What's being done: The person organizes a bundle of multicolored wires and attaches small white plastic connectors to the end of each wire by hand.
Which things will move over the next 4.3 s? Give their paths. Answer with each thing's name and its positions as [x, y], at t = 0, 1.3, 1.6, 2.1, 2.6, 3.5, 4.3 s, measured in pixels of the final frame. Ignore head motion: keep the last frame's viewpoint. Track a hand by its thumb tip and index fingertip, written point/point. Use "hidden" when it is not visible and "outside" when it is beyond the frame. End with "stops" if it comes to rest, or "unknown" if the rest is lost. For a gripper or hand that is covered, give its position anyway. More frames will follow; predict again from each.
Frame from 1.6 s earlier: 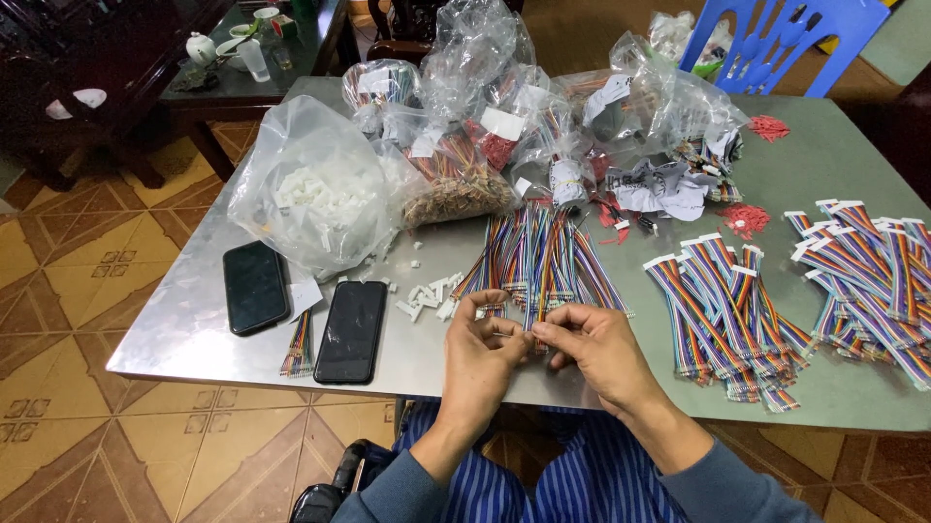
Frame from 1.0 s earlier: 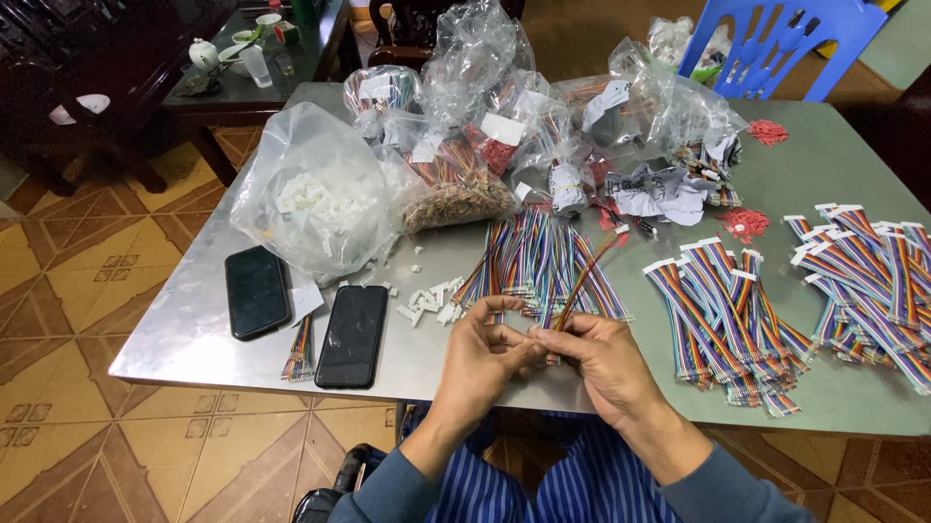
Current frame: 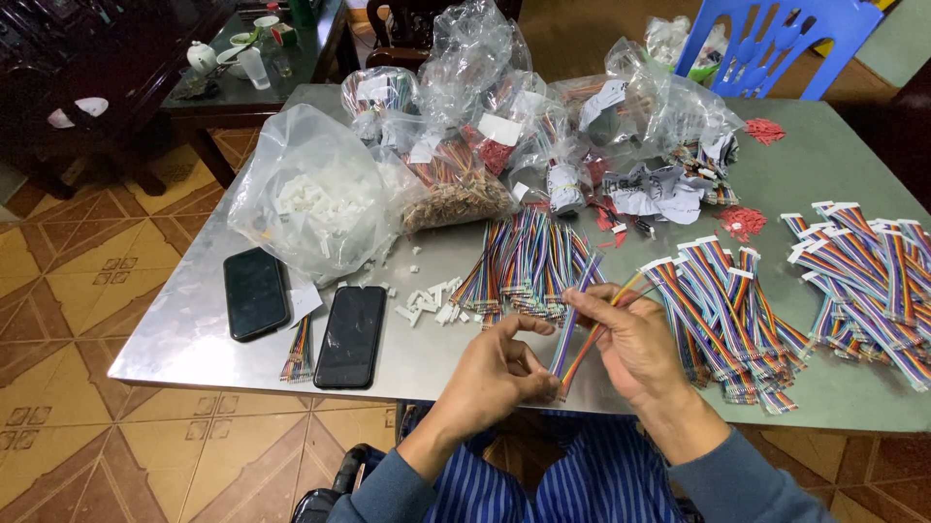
multicolored ribbon wire bundle: [579, 337] [583, 398] [570, 375] [587, 371] [588, 371] [598, 361] [562, 319]
left hand: [558, 381]/[553, 337] [539, 329]/[534, 337] [523, 317]/[518, 333] [470, 322]/[454, 310] [458, 317]/[454, 311] [528, 320]/[528, 308] [518, 309]/[522, 294]
right hand: [572, 299]/[581, 296] [530, 362]/[543, 361] [526, 334]/[534, 343] [543, 334]/[543, 335] [541, 334]/[544, 336] [552, 327]/[554, 329] [541, 329]/[548, 340]

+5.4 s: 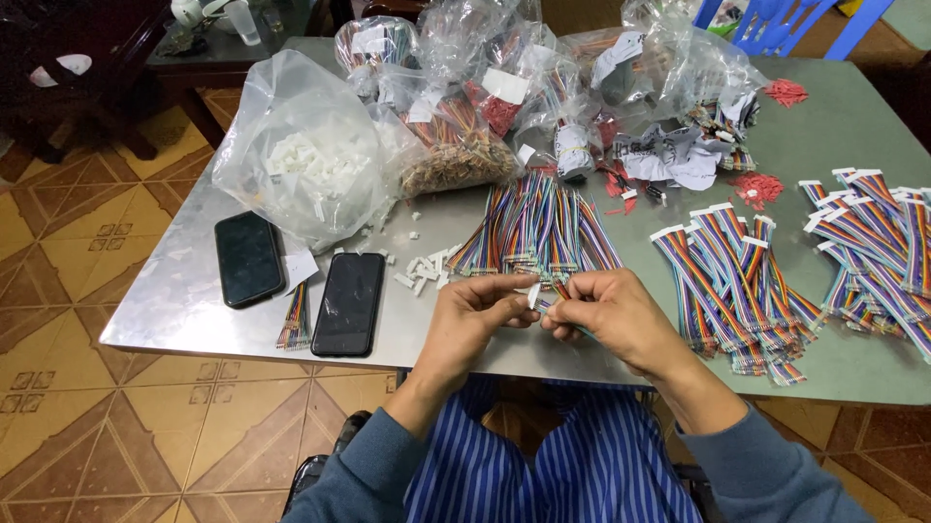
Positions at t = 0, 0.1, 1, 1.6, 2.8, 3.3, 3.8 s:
multicolored ribbon wire bundle: [579, 320] [579, 320] [557, 297] [553, 298] [550, 296] [548, 299] [581, 341]
small white plastic connector: [532, 295] [533, 295] [528, 296] [527, 296] [526, 286] [530, 286] [539, 277]
left hand: [528, 299]/[532, 277] [529, 302]/[533, 278] [524, 302]/[528, 282] [526, 303]/[528, 281] [521, 285]/[526, 296] [527, 287]/[535, 301] [522, 277]/[534, 294]
right hand: [553, 315]/[562, 325] [551, 316]/[567, 326] [541, 308]/[546, 315] [541, 311]/[547, 314] [537, 306]/[536, 314] [534, 301]/[530, 310] [546, 287]/[545, 302]

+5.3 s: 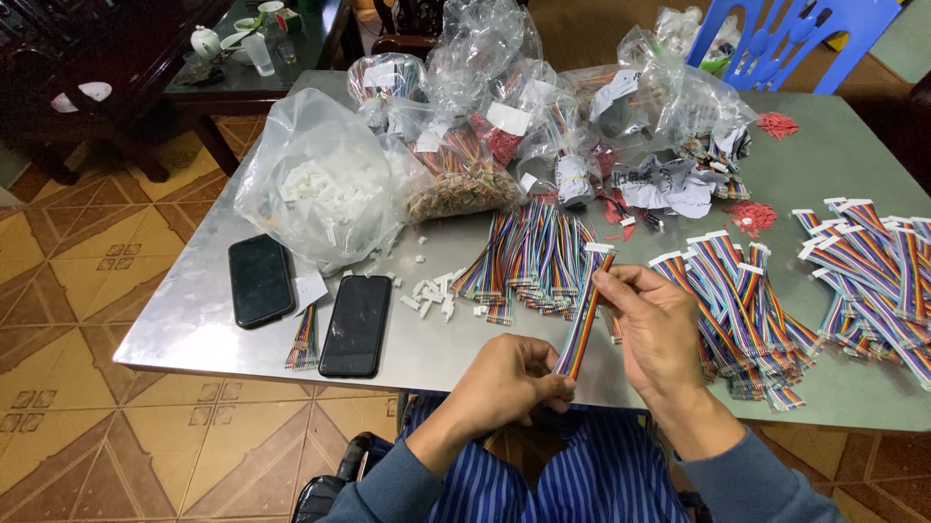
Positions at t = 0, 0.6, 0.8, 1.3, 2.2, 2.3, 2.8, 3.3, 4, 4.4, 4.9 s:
multicolored ribbon wire bundle: [582, 320] [577, 391] [578, 392] [575, 377] [590, 365] [590, 365] [590, 367] [597, 373] [572, 342] [562, 331] [563, 334]
small white plastic connector: [599, 248] [541, 321] [537, 327] [534, 316] [526, 312] [526, 311] [527, 312] [536, 313] stops
left hand: [571, 388]/[566, 389] [547, 322]/[538, 316] [546, 326]/[538, 327] [538, 310]/[534, 318] [525, 309]/[528, 295] [525, 308]/[528, 296] [527, 309]/[532, 297] [534, 315]/[537, 298] stops
right hand: [595, 274]/[595, 277] [536, 337]/[539, 337] [538, 348]/[540, 346] [538, 328]/[536, 327] [548, 314]/[546, 315] [544, 315]/[544, 316] [546, 315]/[544, 319] [556, 322]/[554, 324] [556, 316]/[550, 328] [550, 314]/[543, 318] [552, 318]/[545, 321]

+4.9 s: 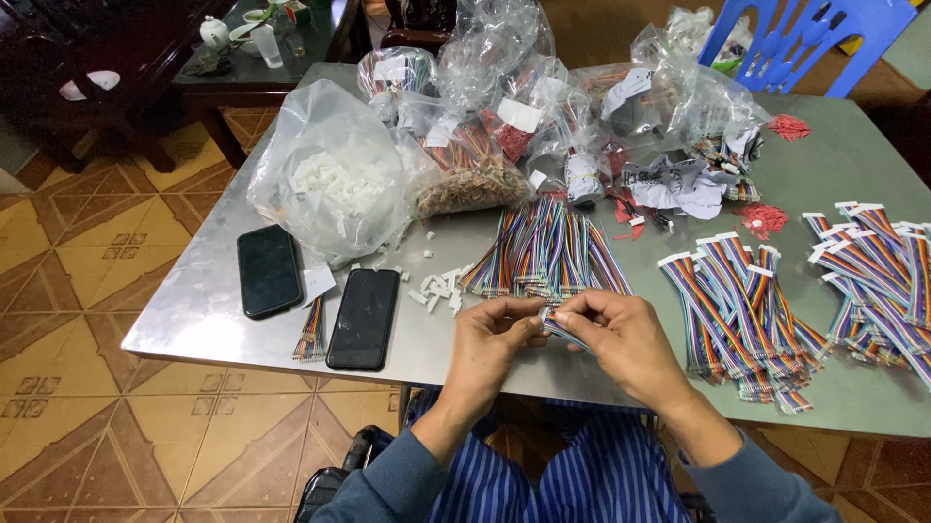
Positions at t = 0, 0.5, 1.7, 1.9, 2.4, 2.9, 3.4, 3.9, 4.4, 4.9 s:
multicolored ribbon wire bundle: [570, 336] [579, 344] [565, 345] [565, 347] [577, 365] [583, 380] [574, 384] stops
left hand: [542, 318]/[544, 302] [545, 323]/[550, 306] [537, 302]/[543, 303] [536, 306]/[542, 311] [529, 299]/[535, 317] [534, 298]/[533, 321] [531, 302]/[529, 324] [531, 300]/[532, 325] [531, 300]/[530, 324] [467, 301]/[470, 272]
right hand: [560, 318]/[552, 322] [559, 322]/[552, 323] [553, 321]/[549, 322] [549, 320]/[544, 322] [544, 317]/[539, 317] [541, 328]/[542, 329] [536, 335]/[536, 338] stops

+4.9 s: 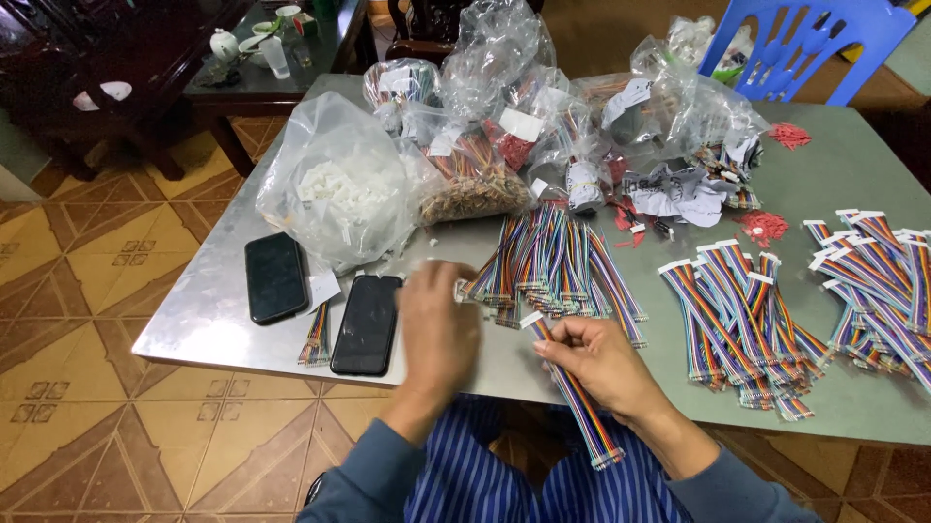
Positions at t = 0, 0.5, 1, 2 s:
left hand: [470, 309]/[473, 280] [398, 309]/[398, 276] [486, 294]/[492, 293] [402, 300]/[386, 264]

